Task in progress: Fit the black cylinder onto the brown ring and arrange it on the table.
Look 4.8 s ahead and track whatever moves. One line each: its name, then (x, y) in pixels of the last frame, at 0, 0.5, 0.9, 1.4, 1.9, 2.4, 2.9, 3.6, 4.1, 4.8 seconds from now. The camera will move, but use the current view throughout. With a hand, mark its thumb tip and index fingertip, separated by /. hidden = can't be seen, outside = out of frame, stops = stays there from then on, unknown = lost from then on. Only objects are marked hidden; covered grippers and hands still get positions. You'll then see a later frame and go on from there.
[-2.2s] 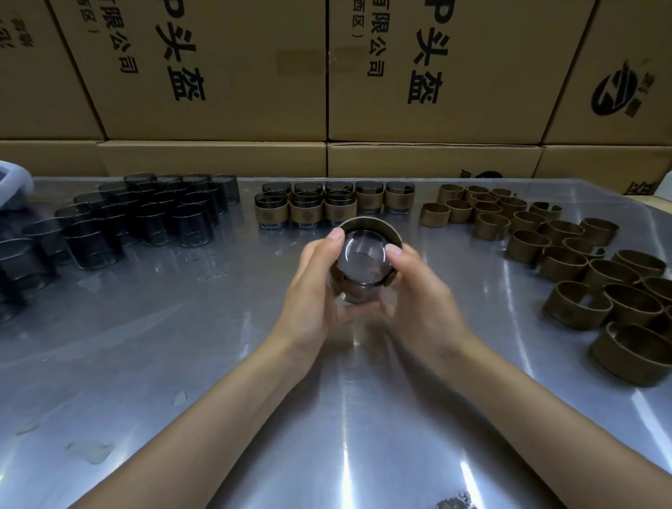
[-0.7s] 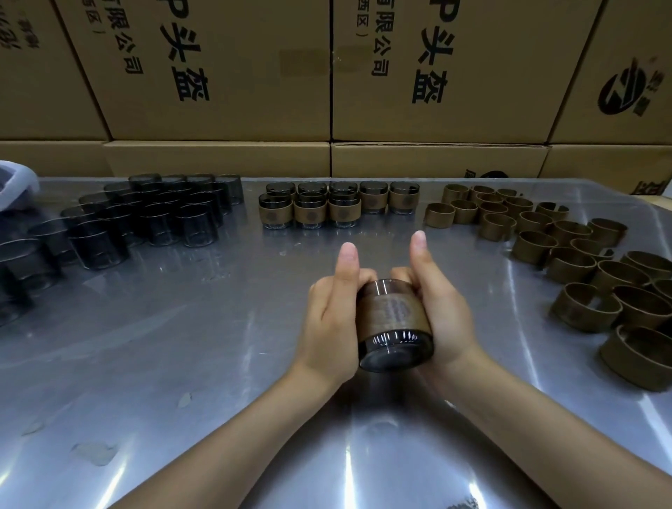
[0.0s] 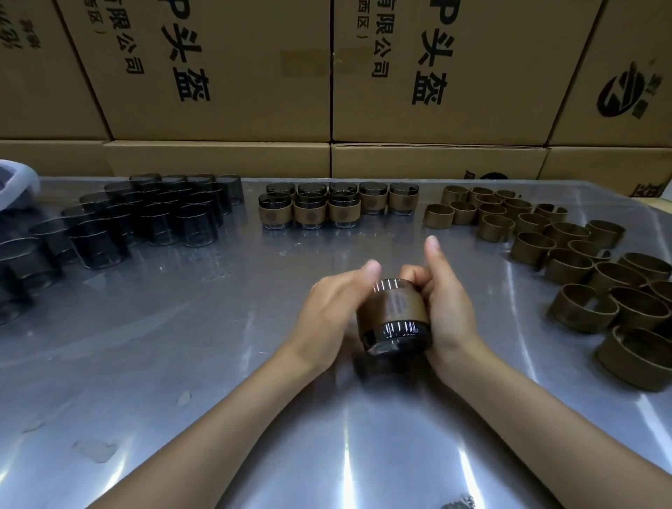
smoky black glass cylinder: (394, 319) (380, 275) (391, 222) (381, 212) stops
brown ring sleeve: (394, 307) (384, 285) (392, 226) (382, 214) stops
smoky black glass cylinder: (99, 242) (99, 242) (99, 242) (99, 242) (99, 242) (99, 242) (97, 248) (327, 275) (389, 263) (358, 280)
left hand: (382, 264)/(371, 314) (382, 289)/(382, 276) (393, 224)/(393, 212) (378, 211)/(381, 198) (370, 215)/(379, 189) (196, 261)/(198, 241) (116, 262)/(87, 231) (341, 298)/(339, 273) (397, 274)/(356, 219) (370, 239)/(356, 256)
right hand: (419, 235)/(412, 291) (416, 253)/(402, 254) (411, 253)/(402, 274) (405, 258)/(392, 282) (404, 258)/(390, 280) (393, 269)/(387, 279) (391, 270)/(383, 276) (364, 292)/(369, 277) (371, 295)/(384, 243) (339, 311)/(350, 251)

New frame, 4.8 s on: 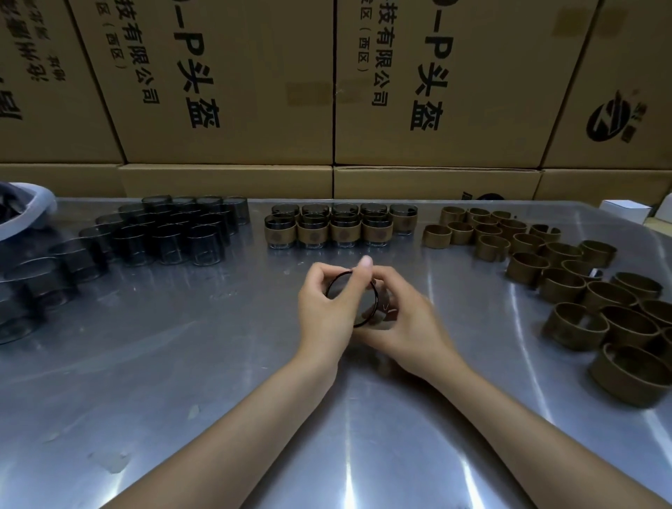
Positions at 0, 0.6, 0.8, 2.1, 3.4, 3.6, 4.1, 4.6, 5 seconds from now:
smoky black glass cylinder: (359, 299) (383, 281) (374, 286) (373, 291) (374, 295) (364, 301) (379, 312) (371, 289) (369, 286)
left hand: (370, 260)/(357, 276) (376, 280)/(375, 257) (393, 297)/(366, 266) (350, 266)/(376, 280) (357, 264)/(376, 271) (348, 259)/(369, 282) (386, 284)/(381, 300) (365, 282)/(358, 256) (358, 279)/(358, 272)
right hand: (341, 328)/(351, 272) (361, 315)/(372, 269) (355, 321)/(365, 274) (354, 323)/(367, 269) (358, 340)/(356, 274) (346, 340)/(350, 278) (365, 317)/(370, 271) (380, 303)/(382, 268) (380, 303)/(379, 256)

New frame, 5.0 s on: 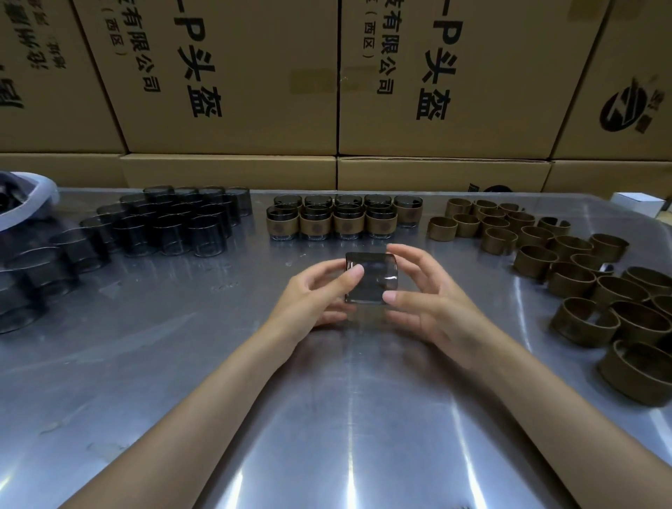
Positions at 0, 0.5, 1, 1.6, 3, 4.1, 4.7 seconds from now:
smoky black glass cylinder: (372, 278) (378, 281) (379, 293) (382, 302) (382, 302) (390, 298) (390, 287)
brown ring sleeve: (536, 262) (536, 262) (536, 262) (536, 262) (433, 248) (391, 277) (395, 264)
left hand: (360, 271)/(360, 264) (375, 282)/(364, 249) (389, 312)/(365, 242) (356, 266)/(353, 243) (352, 263)/(356, 252) (388, 277)/(395, 261) (376, 254)/(401, 255)
right hand: (383, 295)/(382, 247) (385, 294)/(383, 258) (356, 326)/(377, 266) (383, 290)/(398, 261) (423, 251)/(426, 264) (408, 264)/(379, 261) (392, 270)/(392, 255)

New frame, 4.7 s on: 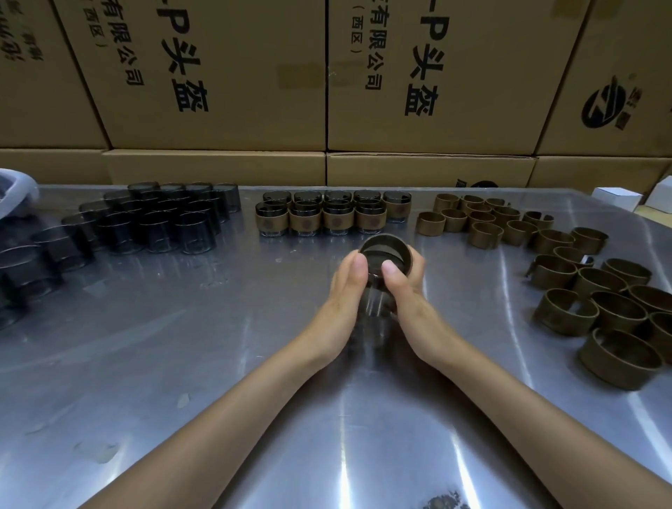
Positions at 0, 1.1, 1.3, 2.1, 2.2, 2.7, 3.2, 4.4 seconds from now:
smoky black glass cylinder: (379, 281) (376, 274) (364, 268) (389, 266) (383, 266) (385, 321) (390, 318) (401, 234)
brown ring sleeve: (384, 258) (378, 256) (368, 255) (390, 266) (383, 265) (385, 303) (389, 307) (403, 238)
left hand: (365, 248)/(390, 250) (350, 246)/(373, 251) (344, 244)/(358, 246) (366, 277)/(391, 273) (357, 252)/(389, 263) (347, 250)/(363, 305) (346, 260)/(355, 296) (408, 230)/(406, 225)
right hand: (381, 264)/(381, 249) (392, 246)/(391, 225) (383, 251)/(352, 255) (437, 269)/(373, 265) (424, 250)/(359, 261) (410, 237)/(409, 297) (436, 228)/(413, 297) (407, 261)/(400, 267)

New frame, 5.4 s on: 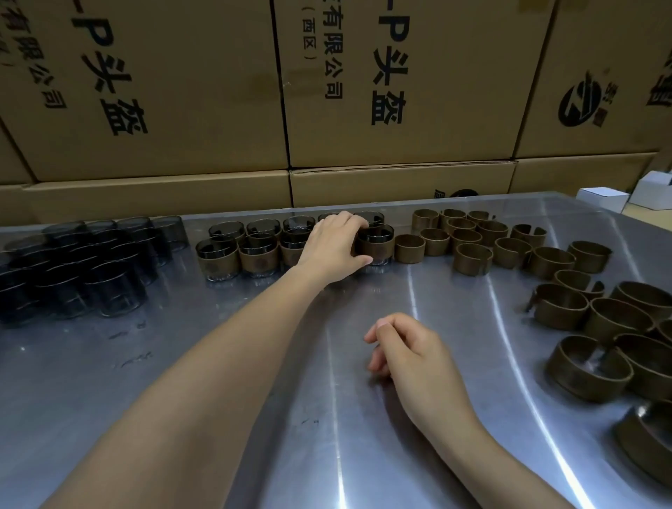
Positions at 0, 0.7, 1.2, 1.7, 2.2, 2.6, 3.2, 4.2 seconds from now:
left hand: (371, 253)/(365, 219) (370, 270)/(367, 224) (174, 359)/(176, 324) outside (223, 394)/(227, 338) (340, 418)/(349, 338) (369, 365)/(334, 326) (353, 366)/(323, 316)
right hand: (378, 324)/(363, 334) (376, 326)/(361, 337) (376, 329)/(363, 351) (378, 325)/(365, 348) (374, 325)/(362, 348) (316, 406)/(315, 347) (306, 409)/(313, 334) (315, 389)/(322, 322)

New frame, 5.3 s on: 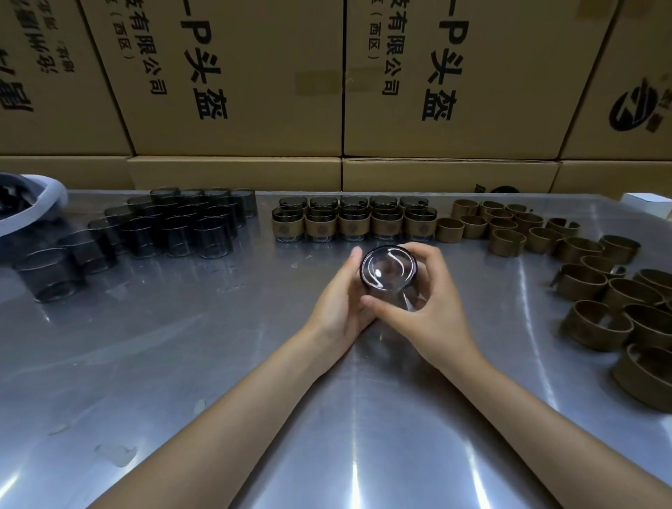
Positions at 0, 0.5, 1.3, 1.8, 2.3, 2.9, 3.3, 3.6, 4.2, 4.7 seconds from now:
smoky black glass cylinder: (391, 277) (379, 291) (394, 281) (396, 282) (386, 297) (384, 278) (391, 278) (391, 278) (399, 287) (407, 279)
left hand: (361, 253)/(394, 266) (396, 266)/(392, 267) (412, 281)/(397, 266) (366, 256)/(388, 263) (394, 257)/(383, 277) (386, 269)/(380, 253) (378, 256)/(392, 266) (384, 295)/(378, 256) (393, 277)/(389, 264) (390, 292)/(375, 254)
right hand: (361, 303)/(391, 253) (357, 317)/(374, 260) (369, 311)/(393, 263) (372, 314)/(393, 264) (354, 323)/(368, 268) (401, 264)/(384, 269) (406, 303)/(399, 245) (402, 259)/(393, 253) (400, 296)/(396, 254) (404, 297)/(419, 264)

